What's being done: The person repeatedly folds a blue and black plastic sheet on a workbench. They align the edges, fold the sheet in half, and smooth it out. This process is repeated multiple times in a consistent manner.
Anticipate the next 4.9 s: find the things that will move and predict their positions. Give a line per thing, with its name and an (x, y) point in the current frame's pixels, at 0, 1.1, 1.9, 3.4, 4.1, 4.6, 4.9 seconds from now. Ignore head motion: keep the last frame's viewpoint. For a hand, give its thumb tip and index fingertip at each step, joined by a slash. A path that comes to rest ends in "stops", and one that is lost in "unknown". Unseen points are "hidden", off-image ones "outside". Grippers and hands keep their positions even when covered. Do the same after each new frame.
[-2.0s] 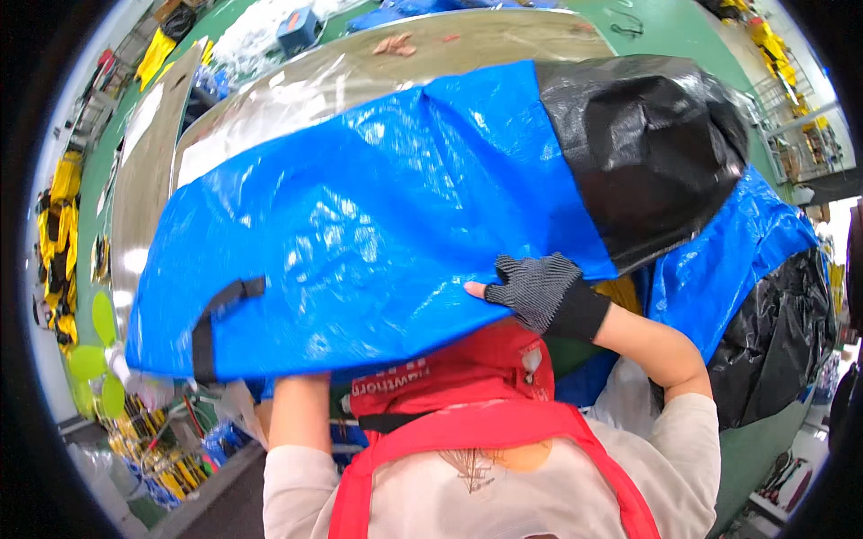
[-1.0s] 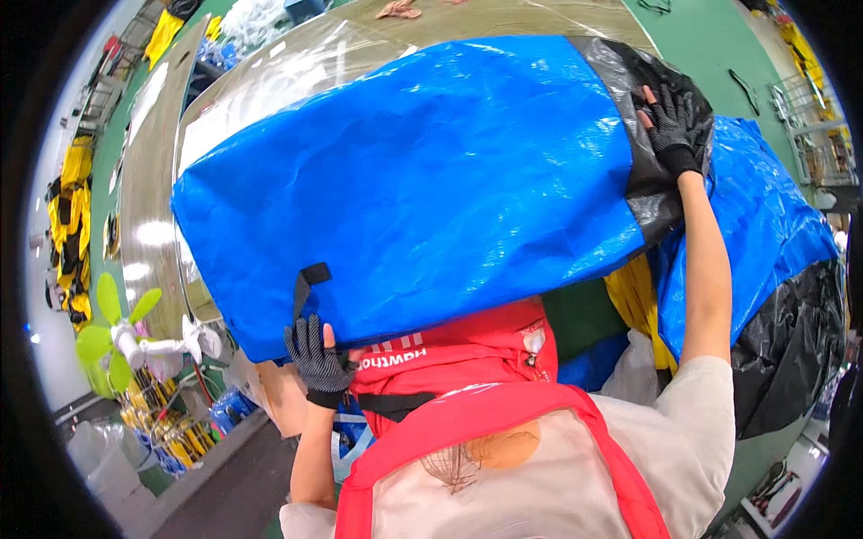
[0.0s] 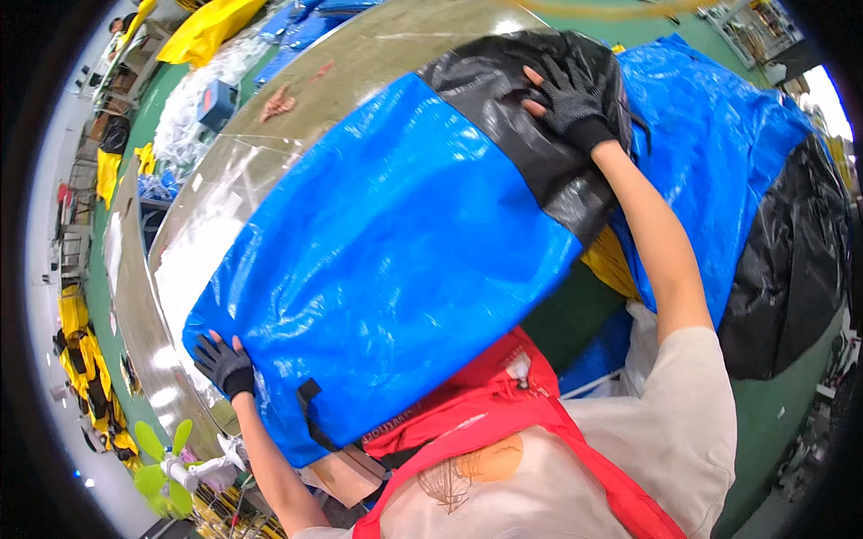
blue and black tarp bag: (411, 243) (351, 281) (362, 272) (275, 327) (299, 308) (296, 303) (373, 246)
left hand: (228, 339)/(202, 331) (300, 360)/(308, 334) (225, 362)/(205, 366) (409, 331)/(404, 298) (201, 394)/(221, 381) (204, 380)/(216, 335) (439, 193)/(392, 163)
right hand: (517, 99)/(518, 63) (485, 164)/(481, 142) (471, 164)/(488, 140) (356, 318)/(305, 299) (285, 330)/(263, 303) (292, 329)/(274, 308) (330, 341)/(317, 317)

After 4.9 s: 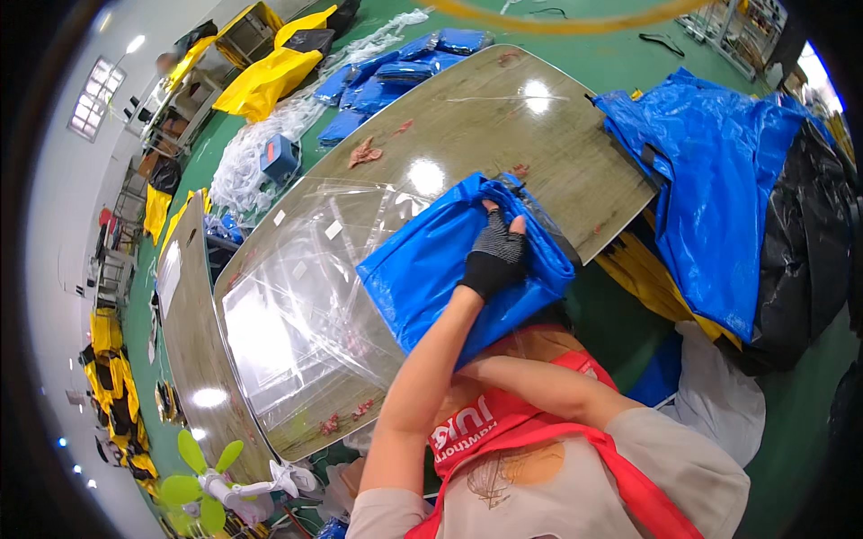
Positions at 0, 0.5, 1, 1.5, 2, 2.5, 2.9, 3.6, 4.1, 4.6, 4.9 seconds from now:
blue and black tarp bag: (465, 269) (468, 270) (541, 308) (557, 237) (573, 262) (563, 294) (516, 324) (462, 368) (460, 368) (478, 366) (496, 362)
clear plastic packaging bag: (357, 249) (357, 249) (357, 249) (372, 249) (406, 288) (412, 304) (403, 275) (387, 244) (410, 240) (427, 250) (453, 266)
left hand: (522, 222)/(481, 200) (507, 220)/(516, 184) (457, 221)/(514, 235) (440, 204)/(441, 207) (409, 246)/(399, 229) (430, 301)/(421, 269) (404, 289)/(409, 267) (419, 350)/(400, 319) (415, 350)/(376, 324) (410, 352)/(413, 355) (455, 387)/(456, 374)
right hand: (417, 357)/(405, 336) (523, 294)/(521, 253) (628, 267)/(625, 247) (612, 275)/(603, 254) (630, 290)/(624, 270) (627, 310)/(612, 285) (584, 340)/(569, 313) (494, 262)/(487, 267) (512, 307)/(516, 302) (506, 326)/(499, 300) (541, 335)/(543, 314)

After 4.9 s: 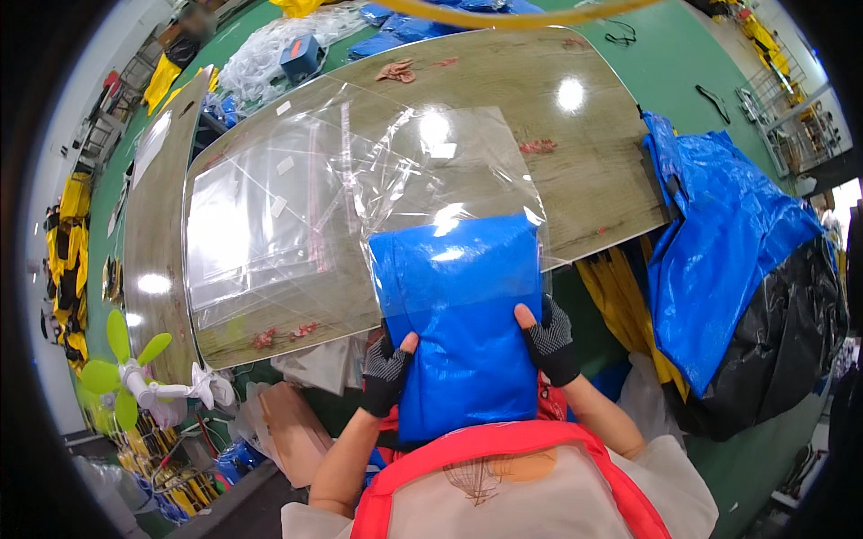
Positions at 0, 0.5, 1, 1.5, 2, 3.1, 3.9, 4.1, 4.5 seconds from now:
blue and black tarp bag: (461, 323) (471, 326) (466, 323) (465, 236) (480, 227) (555, 134) (580, 339) (472, 300) (470, 298)
clear plastic packaging bag: (452, 209) (456, 229) (454, 268) (449, 210) (459, 224) (522, 129) (531, 242) (466, 273) (468, 277)
left hand: (411, 335)/(414, 322) (400, 283)/(400, 270) (394, 266)/(396, 260) (449, 335)/(437, 308) (502, 280)/(501, 178) (449, 159)/(388, 74) (115, 139)/(248, 157) (351, 179)/(364, 181) (365, 172)/(384, 178)
right hand: (518, 311)/(523, 291) (533, 270)/(521, 245) (525, 263)/(513, 244) (603, 358)/(574, 280) (554, 277)/(552, 214) (701, 147)/(746, 103) (817, 143)/(759, 128) (532, 158)/(527, 166) (396, 179)/(399, 175)

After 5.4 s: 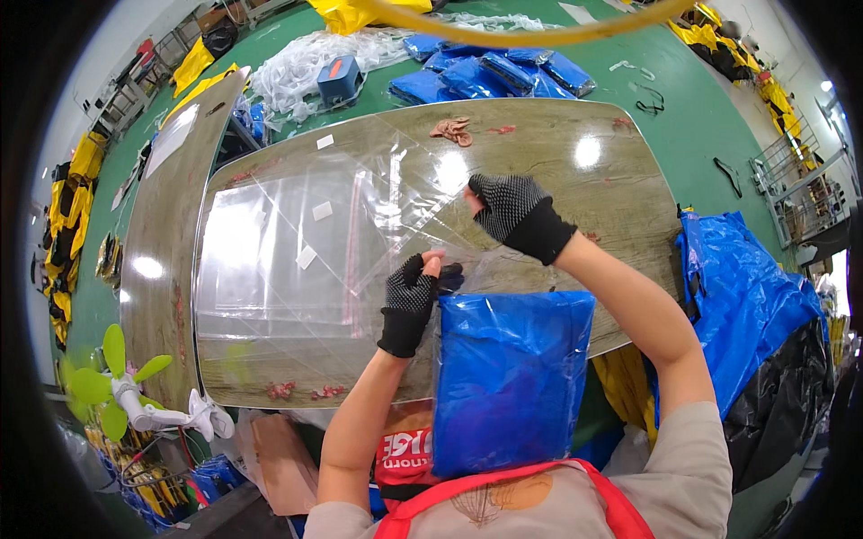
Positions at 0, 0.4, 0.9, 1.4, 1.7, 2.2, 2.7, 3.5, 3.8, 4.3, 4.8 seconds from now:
blue and black tarp bag: (510, 380) (511, 382) (506, 379) (538, 366) (538, 396) (555, 397) (497, 255) hidden hidden hidden hidden
clear plastic packaging bag: (510, 361) (513, 363) (507, 358) (537, 360) (536, 396) (555, 397) (497, 255) hidden hidden hidden hidden
blue and black tarp bag: (755, 330) (755, 330) (755, 330) (755, 330) (755, 330) (755, 330) (755, 330) (765, 384) (684, 377) (496, 279) (506, 283)
left hand: (435, 260)/(446, 257) (447, 263)/(451, 260) (415, 254)/(423, 252) (375, 289)/(387, 290) (392, 384)/(409, 380) (558, 376)/(528, 326) (426, 184)/(383, 141) (503, 248)/(503, 250) (524, 204)/(515, 210) (216, 264)/(211, 254) (453, 291)/(451, 243)
right hand: (469, 199)/(475, 195) (454, 267)/(458, 253) (606, 206)/(604, 215) (638, 286)/(613, 281) (625, 388)/(623, 376) (652, 422)/(664, 379) (663, 254)/(695, 238) (708, 263)/(708, 257) (386, 466)/(368, 444) (638, 279)/(641, 257) (652, 233)/(661, 231)

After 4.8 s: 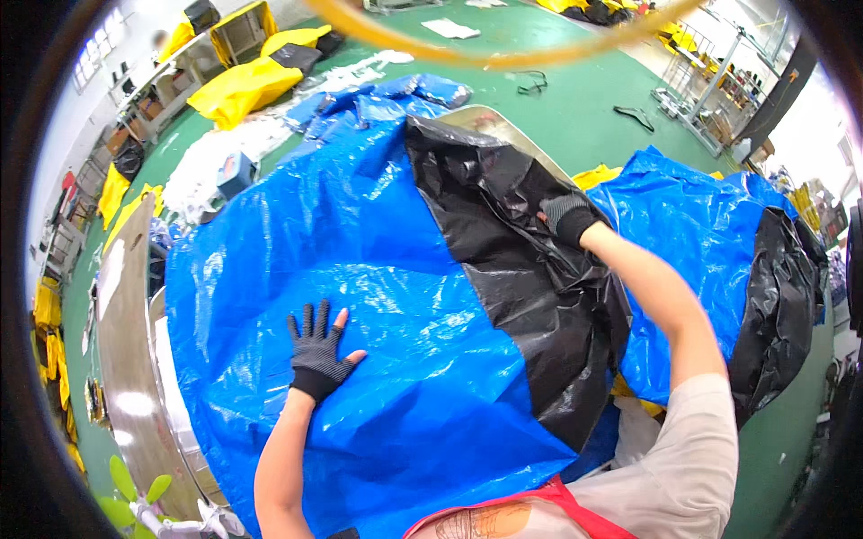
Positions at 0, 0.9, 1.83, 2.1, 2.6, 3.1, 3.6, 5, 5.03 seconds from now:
blue and black tarp bag: (398, 330) (380, 308) (392, 365) (395, 367) (394, 352) (421, 341) (404, 371) (381, 384) (395, 377)
left hand: (361, 353)/(342, 311) (360, 351)/(333, 310) (302, 462)/(273, 443) (302, 482)/(277, 467) (483, 317)/(466, 267) (482, 330)/(461, 284) (273, 453)/(250, 434) (223, 460)/(221, 471) (227, 452)/(222, 465)
right hand: (540, 216)/(552, 209) (526, 206)/(547, 184) (533, 340)/(500, 341) (539, 372)/(509, 359) (494, 324)/(481, 291) (530, 285)/(518, 235) (560, 329)/(542, 321) (494, 280)/(491, 262) (494, 282)/(489, 264)

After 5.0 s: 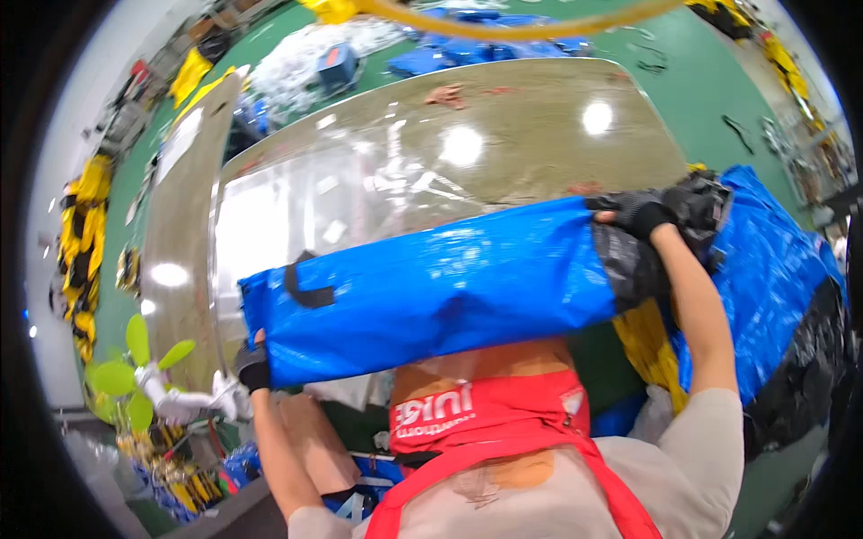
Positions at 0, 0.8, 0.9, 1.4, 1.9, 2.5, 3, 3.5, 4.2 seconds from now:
blue and black tarp bag: (479, 283) (515, 264) (513, 266) (503, 263) (419, 285) (384, 305) (391, 290) (469, 254) (518, 281)
left hand: (262, 330)/(250, 343) (515, 287)/(497, 231) (512, 284)/(490, 228) (600, 255)/(594, 210) (566, 304)/(573, 277) (364, 329)/(345, 306) (219, 333)/(236, 328) (532, 205)/(510, 186) (597, 304)/(610, 247)
right hand: (597, 220)/(592, 203) (662, 199)/(665, 195) (651, 201)/(657, 194) (701, 226)/(711, 223) (538, 291)/(520, 266) (458, 335)/(458, 274) (375, 300)/(381, 262) (412, 300)/(376, 295) (473, 324)/(440, 322)

